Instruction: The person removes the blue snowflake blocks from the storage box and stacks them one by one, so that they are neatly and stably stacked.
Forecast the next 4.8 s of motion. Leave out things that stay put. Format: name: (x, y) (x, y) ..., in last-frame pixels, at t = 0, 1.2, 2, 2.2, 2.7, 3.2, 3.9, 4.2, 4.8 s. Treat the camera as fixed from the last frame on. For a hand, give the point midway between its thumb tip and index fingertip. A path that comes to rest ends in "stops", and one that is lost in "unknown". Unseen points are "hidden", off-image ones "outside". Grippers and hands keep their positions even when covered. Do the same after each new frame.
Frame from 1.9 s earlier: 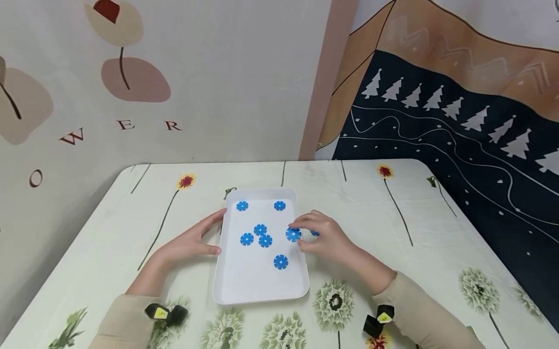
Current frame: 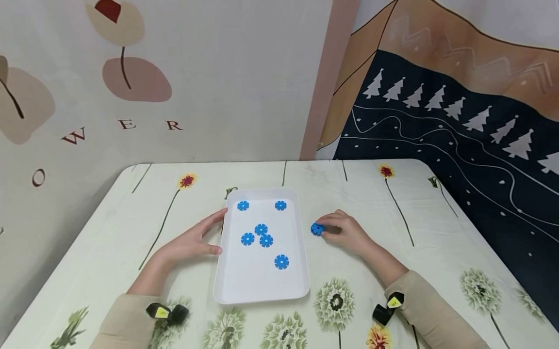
right hand: (312, 229) (312, 226) (278, 250) (275, 255) (272, 264) (272, 267) (274, 269) (274, 268) (275, 262)

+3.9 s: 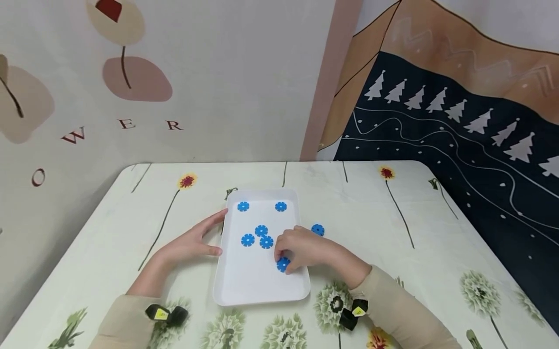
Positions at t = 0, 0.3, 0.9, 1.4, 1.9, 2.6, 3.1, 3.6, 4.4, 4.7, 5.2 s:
blue snowflake block: (283, 264) (284, 264) (285, 260) (284, 253) (291, 239) (312, 229) (318, 228) stops
right hand: (274, 270) (274, 269) (275, 264) (274, 258) (281, 242) (303, 230) (310, 229) stops

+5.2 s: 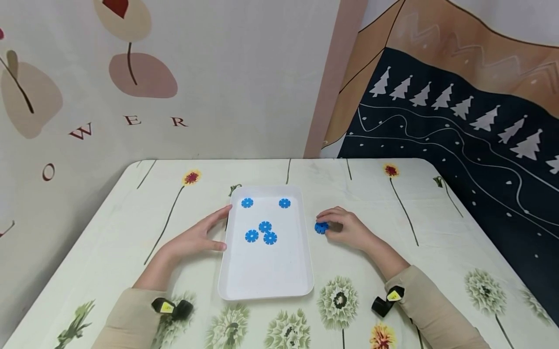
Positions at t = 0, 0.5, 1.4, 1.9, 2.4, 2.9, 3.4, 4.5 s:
blue snowflake block: (252, 236) (252, 236) (252, 236) (252, 236) (251, 236) (252, 238) (253, 232) (280, 220)
right hand: (314, 228) (309, 219) (254, 233) (242, 236) (242, 239) (241, 240) (242, 235) (271, 222)

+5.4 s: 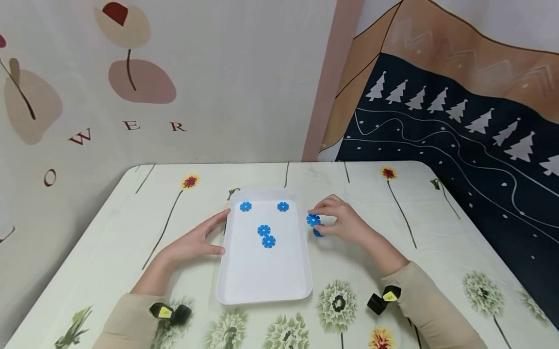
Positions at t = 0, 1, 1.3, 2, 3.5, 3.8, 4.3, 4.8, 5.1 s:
blue snowflake block: (314, 220) (321, 228) (320, 229) (320, 229) hidden hidden (321, 226) stops
right hand: (305, 220) (316, 229) (315, 230) (314, 231) (267, 236) (261, 243) (259, 246) stops

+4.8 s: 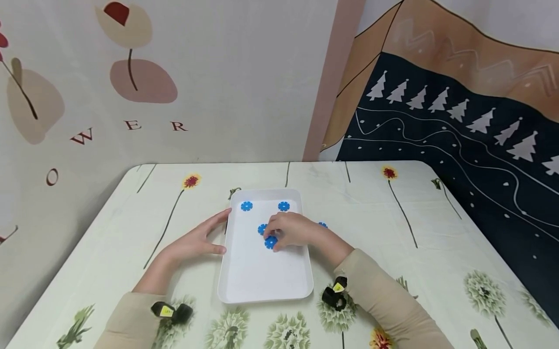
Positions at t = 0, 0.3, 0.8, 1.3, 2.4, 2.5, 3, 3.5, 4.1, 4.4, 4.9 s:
blue snowflake block: (271, 242) (272, 244) (273, 239) (277, 233) (313, 223) (316, 223) (321, 227) stops
right hand: (261, 247) (263, 248) (262, 243) (267, 236) (303, 225) (306, 226) (312, 227) stops

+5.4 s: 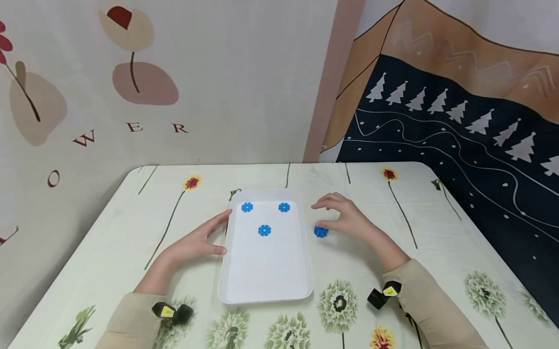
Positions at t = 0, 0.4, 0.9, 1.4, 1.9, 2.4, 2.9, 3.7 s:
blue snowflake block: (265, 231) (265, 231) (265, 231) (264, 230) (264, 231) (265, 230) (266, 224) (287, 219)
right hand: (307, 216) (285, 218) (265, 227) (255, 232) (254, 234) (256, 234) (256, 228) (277, 221)

